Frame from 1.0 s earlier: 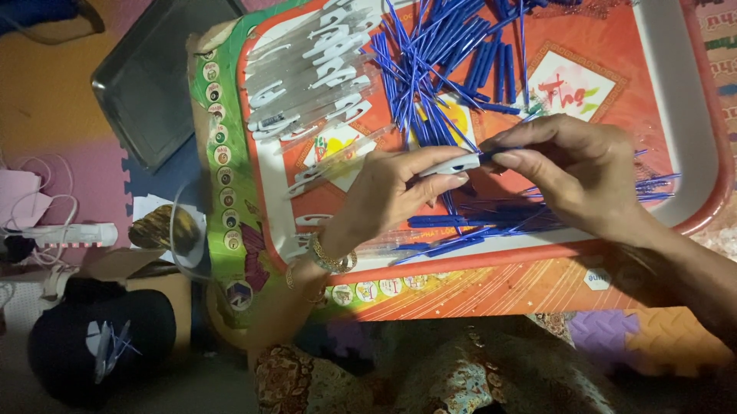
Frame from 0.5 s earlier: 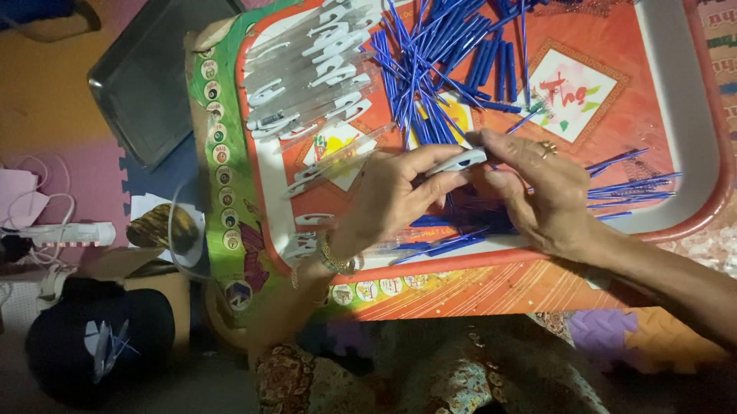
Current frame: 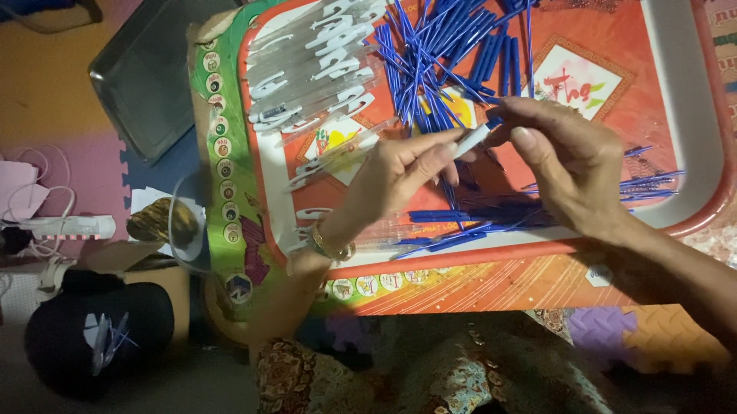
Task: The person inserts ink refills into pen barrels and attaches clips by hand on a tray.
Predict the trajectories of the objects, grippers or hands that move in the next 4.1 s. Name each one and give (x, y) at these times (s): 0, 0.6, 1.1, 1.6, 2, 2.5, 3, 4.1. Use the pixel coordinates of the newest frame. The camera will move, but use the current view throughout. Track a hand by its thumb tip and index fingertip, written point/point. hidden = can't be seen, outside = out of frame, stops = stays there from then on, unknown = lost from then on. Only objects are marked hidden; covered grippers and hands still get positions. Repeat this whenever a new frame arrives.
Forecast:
clear pen with white clip and blue plunger: (451, 154) (441, 158) (436, 149) (433, 149) (430, 145) (89, 256) hidden hidden
thin blue ink refill: hidden hidden hidden hidden hidden (458, 150) (458, 150) (509, 149)
left hand: (449, 157)/(469, 138) (444, 158)/(462, 169) (434, 150)/(450, 169) (437, 145)/(455, 166) (431, 149)/(447, 169) (80, 249)/(96, 254) (152, 227)/(150, 215) (473, 153)/(481, 139)
right hand: (517, 136)/(506, 104) (490, 152)/(480, 128) (488, 145)/(485, 103) (476, 156)/(470, 121) (484, 152)/(477, 108) (516, 102)/(505, 78) (627, 89)/(613, 87) (525, 107)/(521, 91)

